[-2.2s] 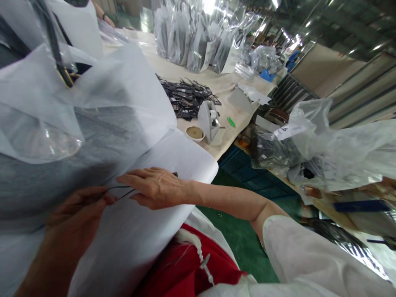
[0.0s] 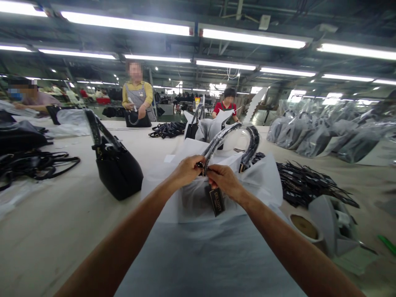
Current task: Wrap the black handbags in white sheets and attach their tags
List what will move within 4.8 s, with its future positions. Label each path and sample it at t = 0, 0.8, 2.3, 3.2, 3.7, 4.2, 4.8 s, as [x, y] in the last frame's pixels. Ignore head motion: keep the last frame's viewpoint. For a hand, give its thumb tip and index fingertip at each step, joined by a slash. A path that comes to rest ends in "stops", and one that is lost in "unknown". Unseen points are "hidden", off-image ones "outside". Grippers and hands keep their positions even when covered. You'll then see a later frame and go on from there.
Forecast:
black hang tag with string: [217, 200] [218, 202] [200, 203] [201, 199] [201, 196] [201, 192] [203, 191]
left hand: [201, 171]/[206, 170] [191, 175]/[197, 178] [186, 207]/[180, 214] [188, 212]/[179, 211] [191, 209]/[178, 210] [188, 206]/[183, 210] [199, 223]/[195, 210]
right hand: [207, 173]/[205, 177] [207, 180]/[208, 180] [201, 205]/[200, 201] [201, 200]/[203, 203] [195, 205]/[197, 207] [192, 201]/[195, 205] [195, 201]/[199, 206]

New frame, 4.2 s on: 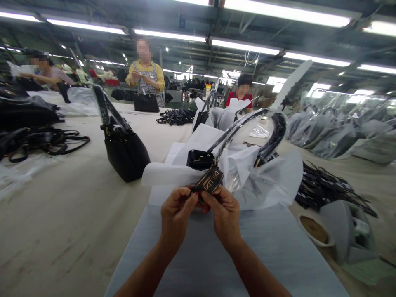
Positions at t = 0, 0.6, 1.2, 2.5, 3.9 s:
black hang tag with string: [209, 182] [210, 182] [208, 182] [173, 213] [201, 198]
left hand: [199, 197]/[192, 200] [209, 215]/[205, 201] [206, 215]/[208, 199] [165, 230]/[162, 234] [232, 127]/[224, 135]
right hand: [204, 192]/[206, 196] [206, 192]/[209, 198] [208, 193]/[202, 197] [216, 193]/[215, 189] [213, 215]/[217, 196]

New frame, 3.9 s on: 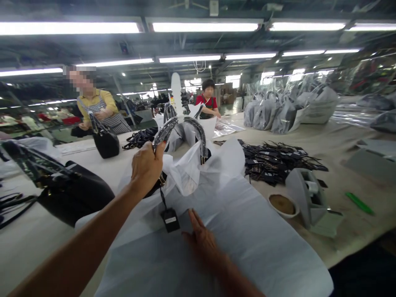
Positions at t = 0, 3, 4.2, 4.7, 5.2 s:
black handbag wrapped in white sheet: [183, 186] [173, 139] stops
black handbag with gold emblem: [106, 143] [106, 143] [106, 143] [126, 163] [124, 172]
left hand: [163, 144]/[160, 153] [178, 158]/[170, 154] unknown
right hand: [187, 233]/[188, 210] [186, 192]/[181, 190] stops

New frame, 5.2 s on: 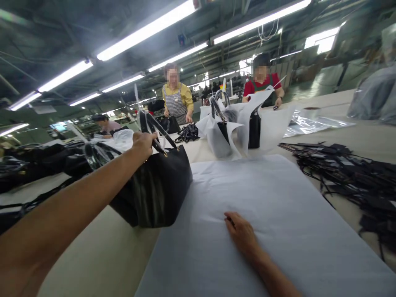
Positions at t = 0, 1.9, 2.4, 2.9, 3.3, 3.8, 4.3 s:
black handbag with gold emblem: [160, 186] [196, 296] outside [196, 276] [221, 267] [232, 244] [239, 230]
left hand: [158, 133]/[152, 134] [180, 240]/[183, 230] [144, 205]/[141, 178] [154, 205]/[175, 203] [161, 233]/[186, 218] [198, 254]/[186, 217] [182, 258]/[163, 228]

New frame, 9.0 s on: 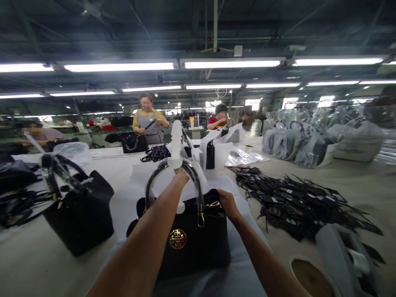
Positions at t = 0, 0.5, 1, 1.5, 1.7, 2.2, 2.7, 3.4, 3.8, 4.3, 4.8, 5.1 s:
black handbag with gold emblem: [189, 238] [187, 238] [187, 238] [180, 242] [179, 241] [183, 239] [182, 242] [177, 237] [183, 236] [186, 238] [185, 241] [184, 244]
white wrapping sheet: hidden hidden [126, 214] outside outside outside outside outside outside outside outside outside
right hand: [213, 195]/[209, 193] [217, 193]/[217, 186] [224, 203]/[221, 198] [201, 226]/[197, 209] [200, 226]/[194, 209] [193, 222]/[184, 216] [190, 236]/[186, 237] [299, 285]/[305, 288] outside outside outside outside

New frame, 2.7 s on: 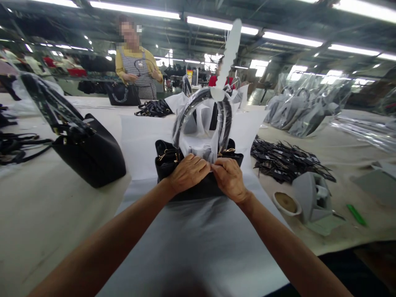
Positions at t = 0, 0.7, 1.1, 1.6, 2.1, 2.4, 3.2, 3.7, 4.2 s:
black handbag with gold emblem: [198, 177] [194, 174] [199, 174] [203, 174] [203, 176] [203, 177] [195, 174] [188, 171] [188, 171]
white wrapping sheet: [198, 214] [207, 217] [203, 220] [202, 222] [201, 220] [202, 223] [196, 193] [199, 184] [190, 176]
right hand: [215, 168]/[210, 169] [281, 203]/[283, 205] [248, 234]/[249, 234] [201, 290]/[197, 261] [198, 243]/[196, 231] [193, 278]/[191, 250] [205, 163]/[205, 161] [204, 155]/[206, 156] [198, 144]/[205, 150]

